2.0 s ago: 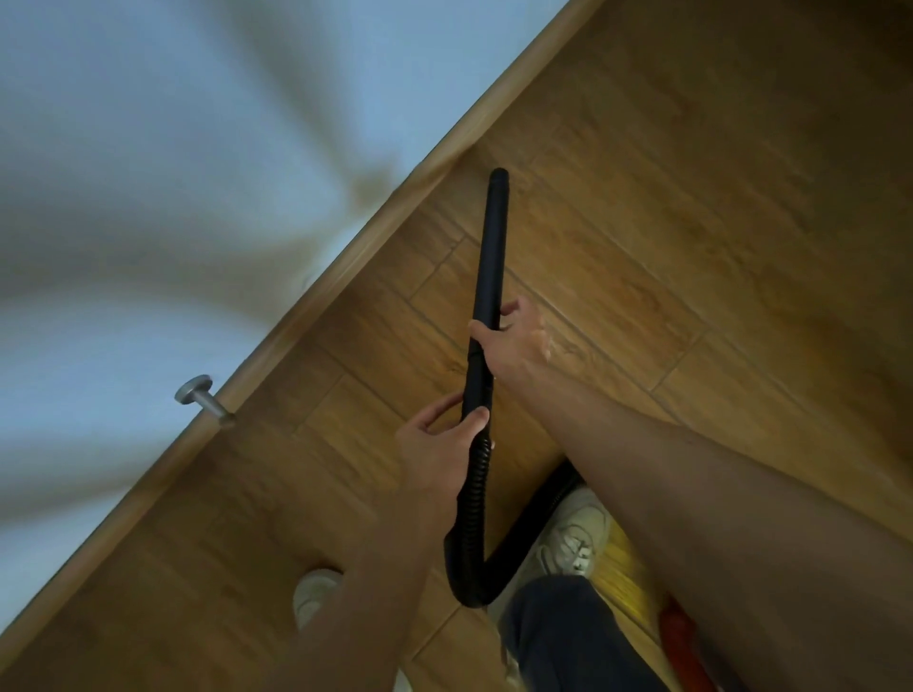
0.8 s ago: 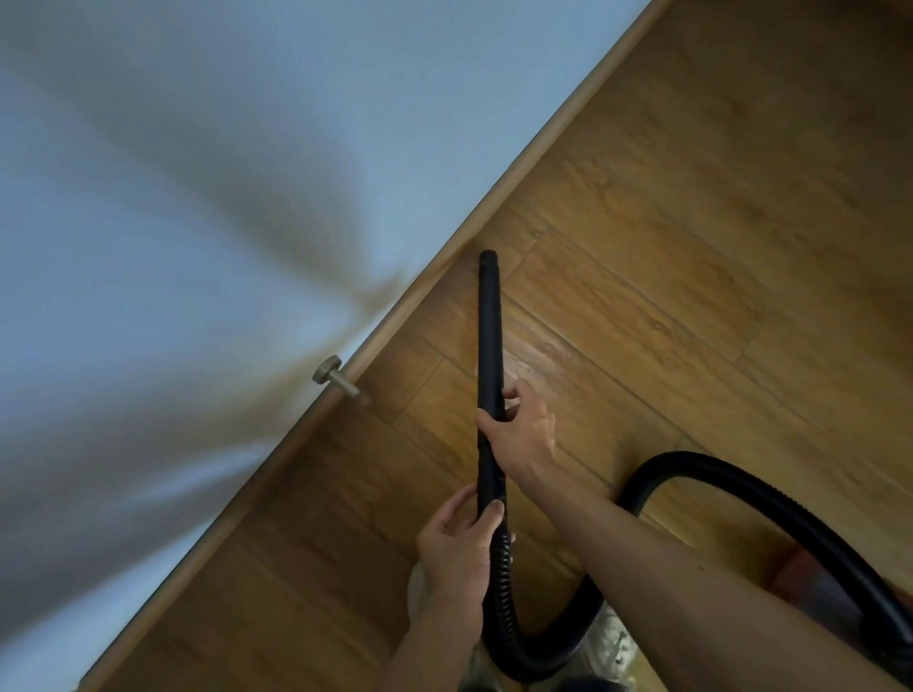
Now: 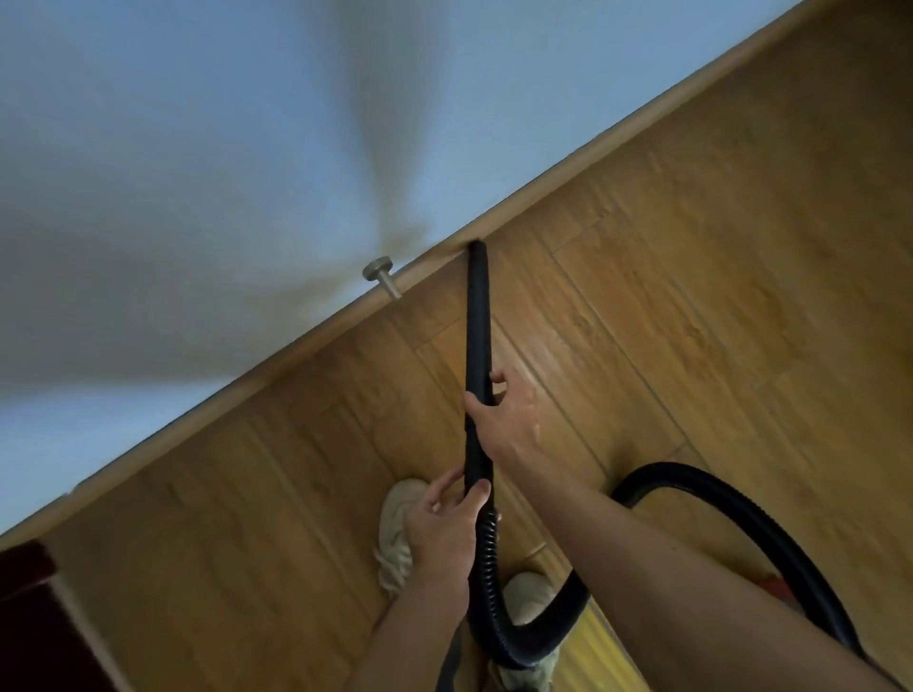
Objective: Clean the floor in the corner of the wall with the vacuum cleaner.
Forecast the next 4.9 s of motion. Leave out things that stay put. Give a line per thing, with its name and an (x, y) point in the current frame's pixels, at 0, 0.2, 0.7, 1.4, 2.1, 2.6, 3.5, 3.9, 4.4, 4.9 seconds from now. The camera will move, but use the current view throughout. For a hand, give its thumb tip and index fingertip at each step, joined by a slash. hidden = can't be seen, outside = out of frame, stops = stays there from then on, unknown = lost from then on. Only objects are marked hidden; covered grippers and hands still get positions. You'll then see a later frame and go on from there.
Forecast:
black vacuum hose with wand: (479, 435) (463, 471) (428, 534) (313, 616) (270, 652) (369, 592) (630, 504) (762, 581) outside outside
left hand: (492, 481)/(474, 468) (482, 518)/(464, 507) (453, 588)/(429, 569) (343, 667)/(330, 649) (293, 688)/(294, 663) (389, 645)/(377, 629) (627, 587)/(605, 547) (722, 673)/(730, 628) outside outside
right hand: (466, 392)/(486, 380) (445, 425)/(465, 407) (402, 490)/(421, 470) (285, 581)/(300, 548) (231, 624)/(241, 583) (342, 546)/(359, 521) (633, 455)/(661, 455) (778, 537)/(808, 546) outside outside

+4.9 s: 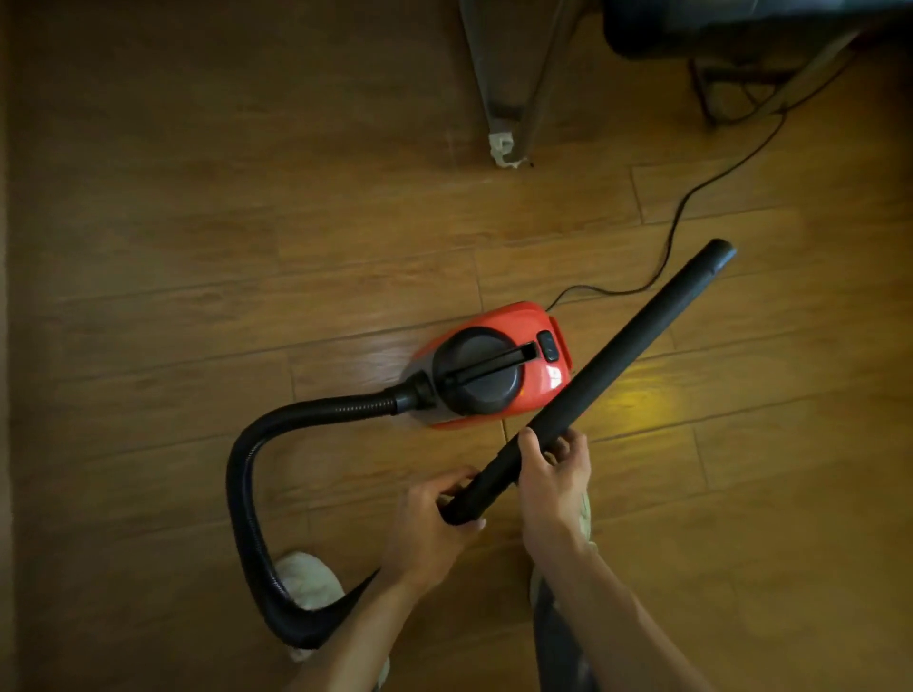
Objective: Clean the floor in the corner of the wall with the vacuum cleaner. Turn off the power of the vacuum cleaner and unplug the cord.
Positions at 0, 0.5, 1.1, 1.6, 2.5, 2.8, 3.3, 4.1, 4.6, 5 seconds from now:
black vacuum hose with wand: (521, 449) (567, 464) (546, 451) (540, 442) (532, 455) (525, 456) (506, 466) stops
left hand: (489, 519)/(486, 471) (533, 512)/(533, 474) (511, 488)/(515, 458) (508, 478)/(509, 448) (485, 497)/(486, 461) (482, 492)/(482, 463) (489, 479)/(484, 437) (684, 501)/(711, 347) unknown
right hand: (526, 430)/(539, 424) (580, 447)/(598, 451) (556, 427)/(585, 390) (540, 391)/(553, 336) (545, 442)/(547, 449) (539, 441)/(544, 450) (563, 467)/(582, 455) (850, 633)/outside unknown

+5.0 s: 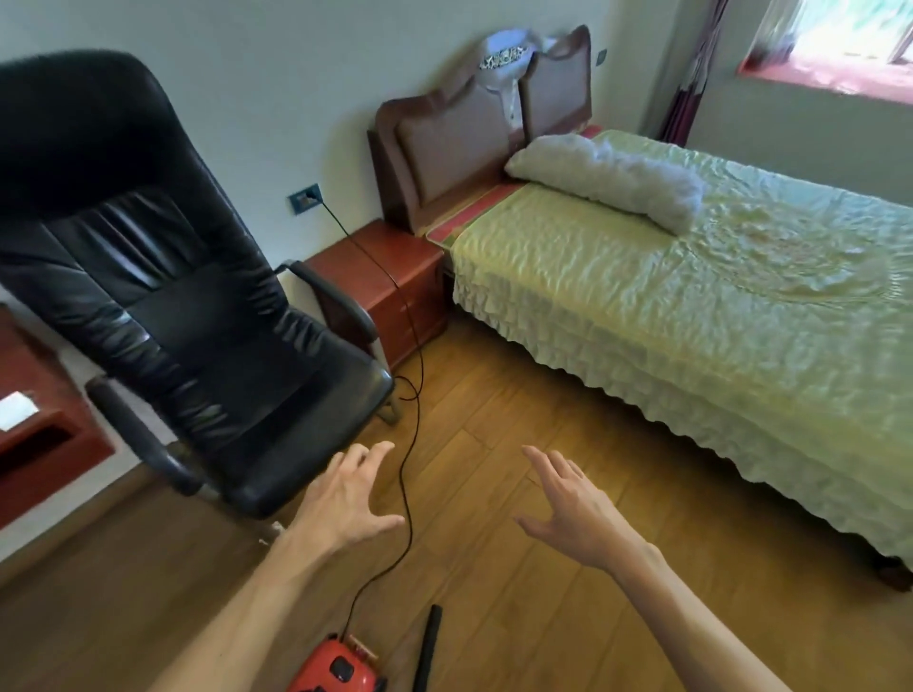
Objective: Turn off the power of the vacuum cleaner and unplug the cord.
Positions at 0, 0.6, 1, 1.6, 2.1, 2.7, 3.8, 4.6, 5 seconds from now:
black power cord with plug: (421, 371) (421, 371) (421, 371) (421, 371) (421, 371) (421, 371) (421, 371) (333, 216) (334, 216)
left hand: (411, 509)/(393, 431) (466, 378)/(448, 315) (493, 289)/(478, 241) (499, 219)/(477, 184) (445, 210)/(417, 182) (381, 199)/(352, 179) (348, 214)/(329, 213) (344, 226)/(340, 224) (342, 224)/(340, 223)
right hand: (509, 510)/(523, 434) (566, 377)/(572, 316) (567, 278)/(568, 234) (560, 204)/(548, 173) (491, 188)/(474, 164) (413, 170)/(397, 149) (327, 190)/(324, 184) (311, 199)/(317, 195) (310, 196)/(315, 194)

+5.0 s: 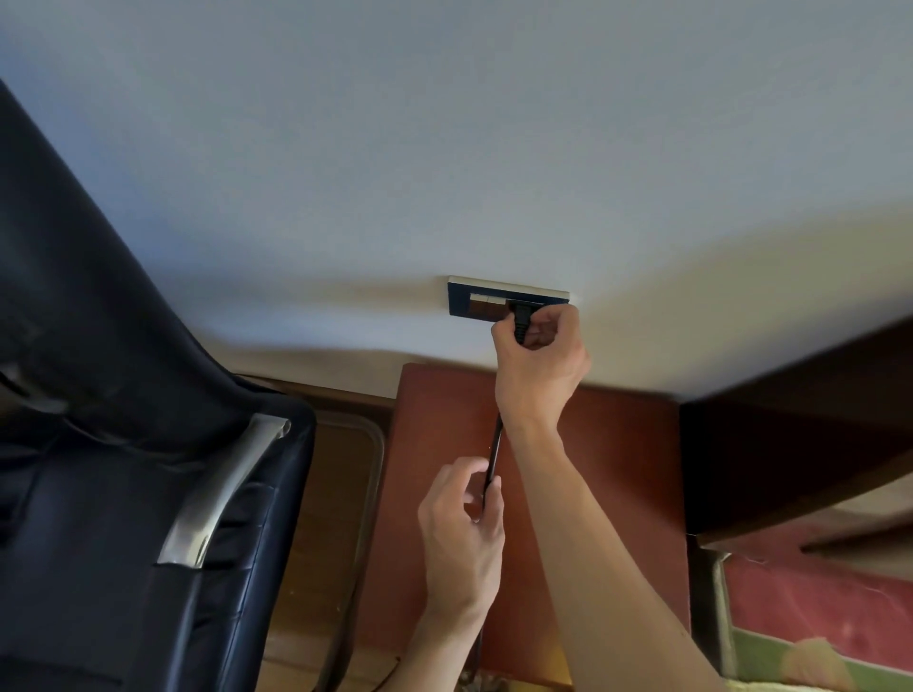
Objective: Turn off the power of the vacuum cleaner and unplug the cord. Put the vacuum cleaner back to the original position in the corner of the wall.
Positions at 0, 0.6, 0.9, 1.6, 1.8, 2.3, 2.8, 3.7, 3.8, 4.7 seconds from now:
black power cord with plug: (495, 442) (499, 456) (496, 480) outside outside outside hidden hidden hidden outside
left hand: (496, 474)/(492, 466) (508, 475)/(507, 478) (508, 498)/(499, 517) outside outside outside unknown
right hand: (510, 317)/(527, 325) (510, 321)/(525, 328) (502, 343)/(516, 352) (448, 615)/(471, 611) outside outside unknown

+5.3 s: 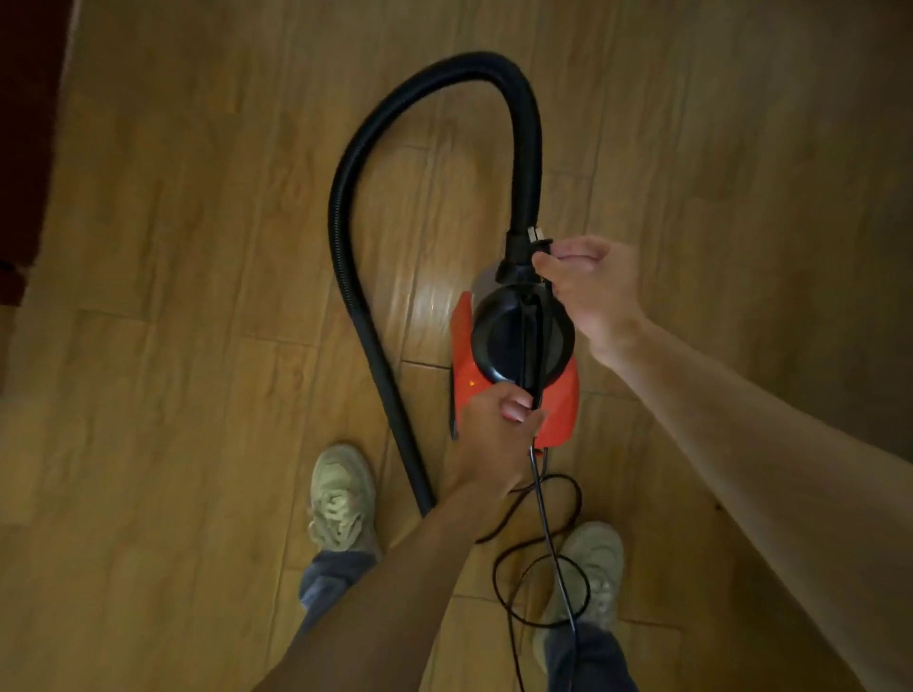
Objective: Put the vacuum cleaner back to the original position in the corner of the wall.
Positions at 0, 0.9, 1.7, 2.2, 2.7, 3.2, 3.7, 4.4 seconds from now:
red canister vacuum cleaner: (514, 357) (514, 357) (510, 364) (508, 367) (481, 336) outside hidden hidden
black vacuum hose with wand: (364, 331) (364, 331) (372, 347) (374, 342) (286, 292) outside hidden hidden
black power cord with plug: (535, 464) (520, 450) (504, 441) (498, 443) (474, 467) hidden hidden hidden
left hand: (543, 411)/(534, 409) (530, 405)/(511, 400) (391, 375)/(368, 379) (393, 362)/(373, 357) (310, 338)/(280, 329) outside unknown
right hand: (534, 257)/(543, 255) (526, 272)/(535, 273) (531, 280)/(542, 282) (517, 281)/(535, 290) (479, 233)/(499, 245) unknown

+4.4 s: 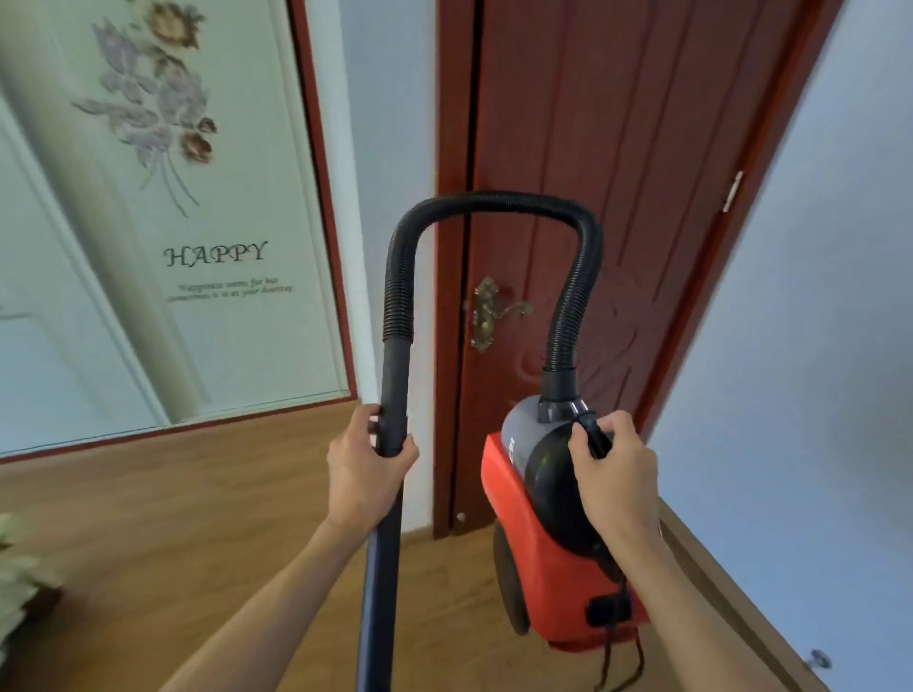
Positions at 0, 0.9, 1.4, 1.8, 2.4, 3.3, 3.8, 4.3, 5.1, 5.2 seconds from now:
red canister vacuum cleaner: (561, 521) (72, 451) (19, 361) outside outside outside outside outside outside outside
black vacuum hose with wand: (395, 374) outside outside outside outside outside outside outside outside outside
black power cord with plug: (613, 635) (115, 517) (63, 394) (10, 352) outside outside outside outside outside outside
left hand: (414, 436)/(390, 413) outside outside outside outside outside outside outside outside outside
right hand: (581, 427)/(593, 437) (60, 337)/(79, 343) outside outside outside outside outside outside outside outside

